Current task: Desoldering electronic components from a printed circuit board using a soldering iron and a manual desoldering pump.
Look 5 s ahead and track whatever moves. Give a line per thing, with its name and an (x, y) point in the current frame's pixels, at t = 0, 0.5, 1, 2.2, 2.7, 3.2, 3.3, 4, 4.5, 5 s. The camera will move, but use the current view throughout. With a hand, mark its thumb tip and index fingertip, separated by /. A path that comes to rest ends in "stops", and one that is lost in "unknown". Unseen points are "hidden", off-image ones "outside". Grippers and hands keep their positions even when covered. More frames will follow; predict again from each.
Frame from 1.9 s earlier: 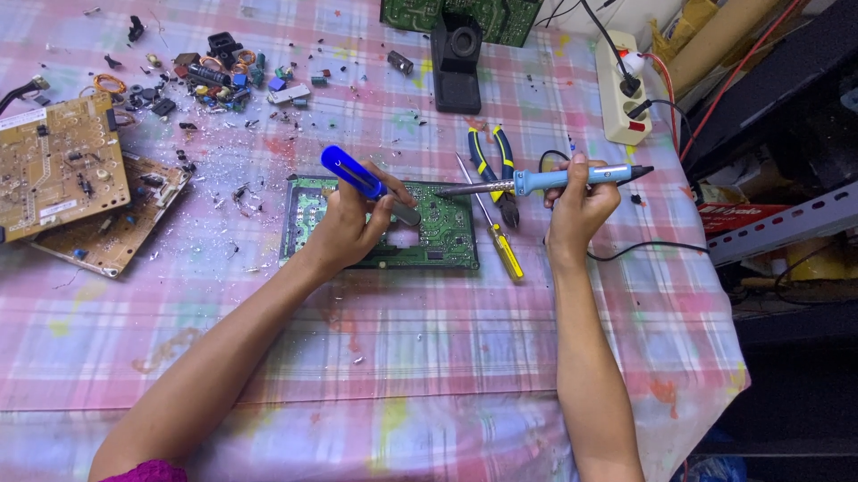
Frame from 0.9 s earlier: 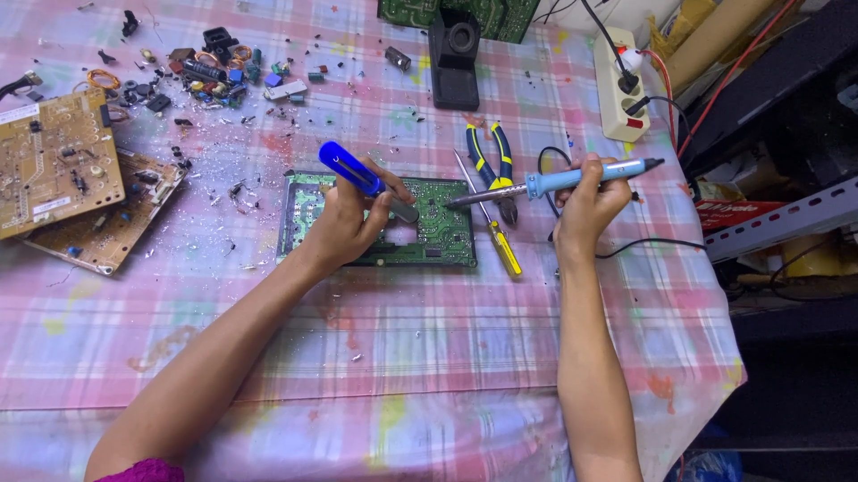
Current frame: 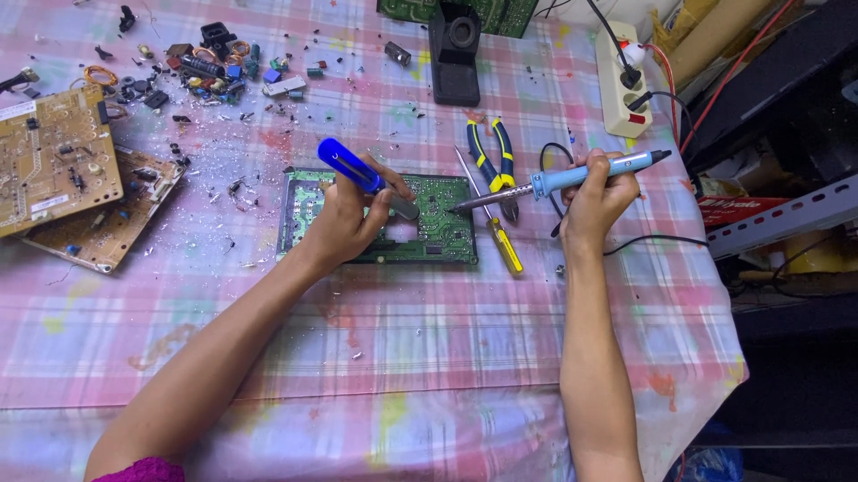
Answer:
light blue soldering iron: (560, 179) (557, 179) (548, 181) (544, 180) (558, 178) (562, 178) (565, 178) (554, 189) (544, 187) (552, 185)
right hand: (596, 151)/(583, 165) (596, 150)/(581, 165) (583, 152)/(570, 167) (581, 151)/(566, 166) (594, 154)/(580, 164) (601, 152)/(584, 166) (603, 153)/(586, 167) (592, 152)/(577, 169) (576, 150)/(564, 168) (587, 150)/(573, 167)

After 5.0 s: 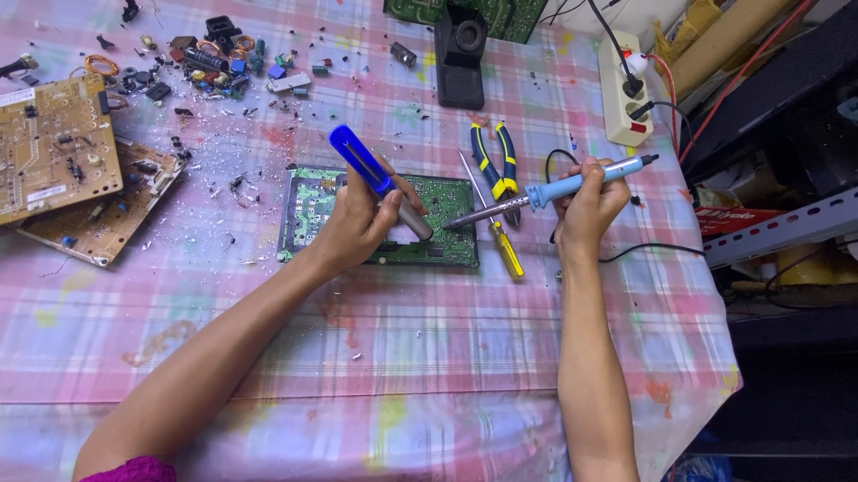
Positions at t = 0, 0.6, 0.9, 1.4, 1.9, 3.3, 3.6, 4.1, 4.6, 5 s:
light blue soldering iron: (555, 190) (572, 186) (575, 187) (574, 187) (564, 184) (569, 184) (566, 184) (544, 181) (526, 182) (530, 181)
blue and silver desoldering pump: (379, 181) (378, 180) (378, 181) (378, 179) (378, 180) (377, 179) (337, 155) (355, 167) (360, 166) (363, 167)
left hand: (399, 192)/(391, 176) (398, 191)/(393, 175) (398, 191)/(393, 175) (397, 190)/(392, 175) (398, 191)/(391, 175) (399, 189)/(393, 174) (361, 165)/(348, 147) (381, 177)/(367, 156) (380, 176)/(370, 158) (383, 177)/(374, 157)
right hand: (591, 156)/(576, 173) (610, 159)/(594, 173) (615, 159)/(600, 173) (613, 160)/(597, 175) (603, 160)/(587, 173) (611, 159)/(591, 173) (605, 160)/(586, 173) (584, 153)/(563, 169) (563, 154)/(543, 168) (569, 154)/(550, 167)

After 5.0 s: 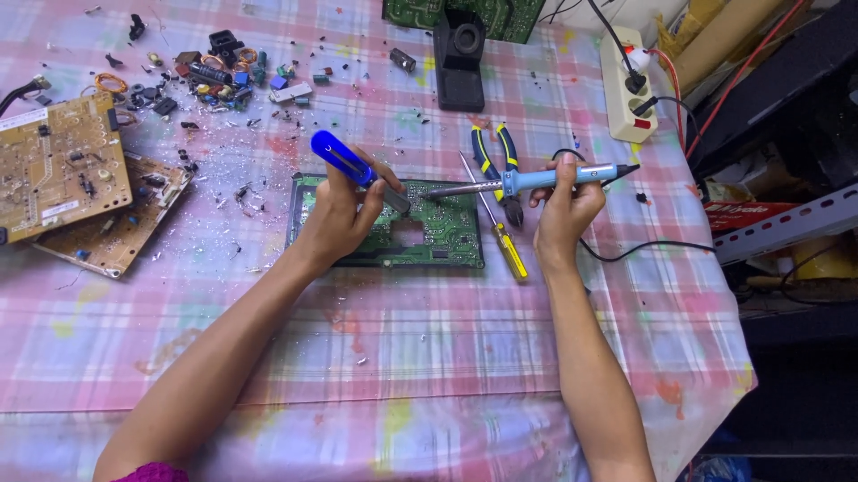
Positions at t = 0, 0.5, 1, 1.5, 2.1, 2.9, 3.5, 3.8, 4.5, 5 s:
blue and silver desoldering pump: (362, 173) (363, 173) (363, 173) (364, 174) (353, 167) (359, 169) (364, 175) (366, 175) (336, 130) (295, 140)
left hand: (383, 182)/(373, 163) (385, 182)/(375, 163) (386, 182)/(376, 163) (385, 184)/(376, 164) (375, 176)/(363, 157) (381, 179)/(369, 160) (388, 185)/(372, 165) (394, 187)/(374, 170) (360, 140)/(350, 123) (309, 147)/(308, 132)

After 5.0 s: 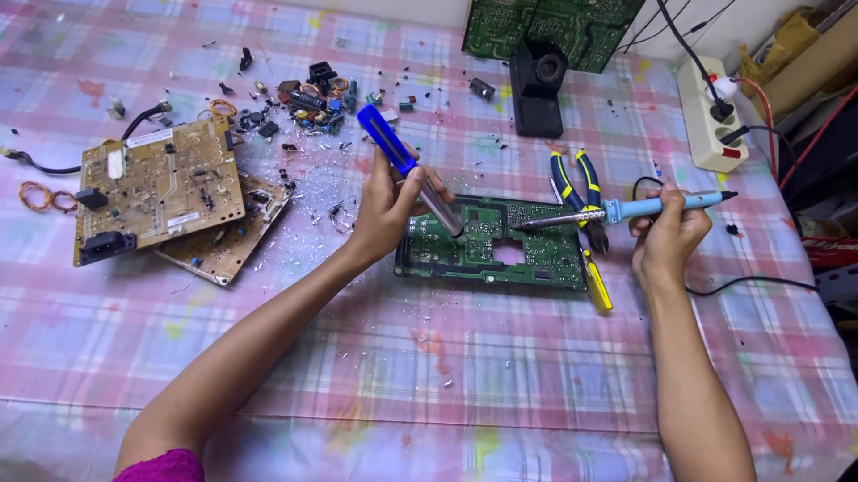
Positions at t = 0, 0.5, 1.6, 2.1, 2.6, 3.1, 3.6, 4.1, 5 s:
light blue soldering iron: (630, 209) (625, 205) (612, 212) (557, 222) (542, 274) (556, 260) (553, 249) (574, 229) (562, 231)
blue and silver desoldering pump: (406, 165) (407, 180) (398, 176) (396, 173) (395, 175) (398, 180) (389, 176) stops
left hand: (420, 171)/(417, 158) (421, 188)/(417, 172) (413, 180)/(409, 161) (412, 183)/(404, 161) (414, 183)/(407, 164) (416, 189)/(409, 173) (406, 183)/(399, 164) stops
right hand: (667, 188)/(658, 199) (670, 179)/(654, 193) (653, 184)/(640, 201) (594, 202)/(584, 208) (565, 281)/(569, 279) (596, 249)/(592, 259) (596, 235)/(582, 243) (616, 210)/(599, 222) (602, 216)/(590, 223)

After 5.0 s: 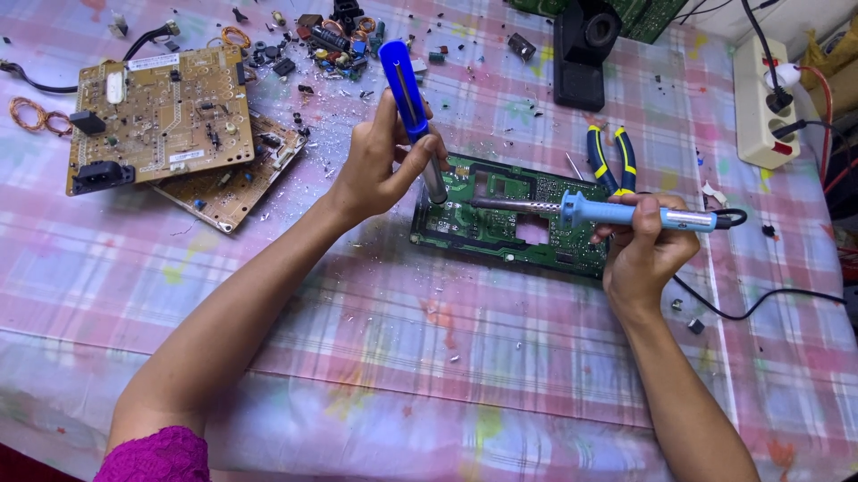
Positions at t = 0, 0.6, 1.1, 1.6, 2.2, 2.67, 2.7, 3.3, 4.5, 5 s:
light blue soldering iron: (597, 212) (590, 213) (580, 220) (576, 222) (581, 220) (636, 203) (638, 203) (636, 206) (622, 211) (614, 210)
blue and silver desoldering pump: (417, 129) (417, 129) (418, 129) (417, 129) (418, 129) (418, 133) (418, 133) (432, 140) (440, 150) (440, 150)
left hand: (436, 136)/(432, 117) (435, 138)/(430, 115) (436, 137)/(429, 117) (435, 137)/(429, 118) (437, 138)/(430, 118) (436, 140)/(430, 118) (435, 140)/(430, 118) (451, 151)/(445, 120) (458, 161)/(448, 128) (458, 162)/(447, 129)
right hand: (646, 199)/(628, 206) (638, 196)/(620, 206) (629, 202)/(610, 212) (625, 204)/(611, 216) (630, 202)/(614, 216) (692, 186)/(672, 201) (694, 186)/(673, 200) (693, 186)/(671, 200) (685, 191)/(658, 199) (668, 181)/(642, 195)

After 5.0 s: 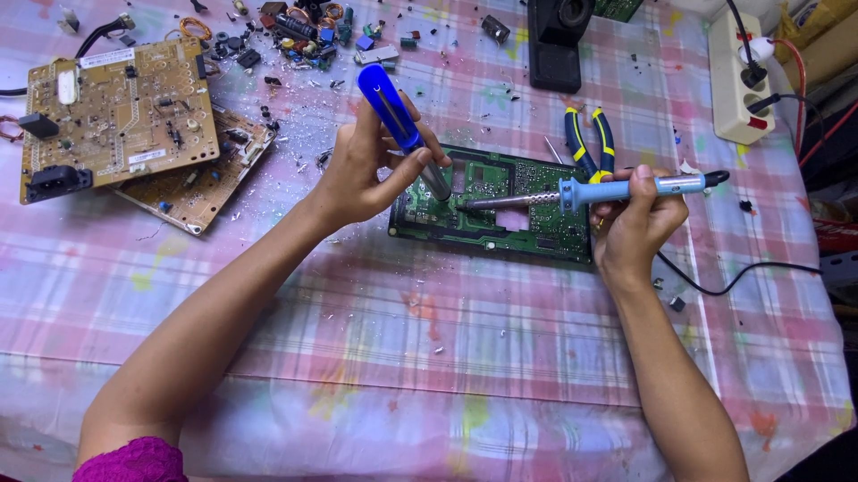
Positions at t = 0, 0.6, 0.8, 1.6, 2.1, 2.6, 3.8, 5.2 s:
right hand: (644, 161)/(619, 177) (635, 161)/(615, 183) (635, 156)/(615, 179) (622, 166)/(610, 181) (628, 168)/(614, 179) (626, 151)/(615, 164) (649, 155)/(625, 172) (641, 166)/(623, 182)

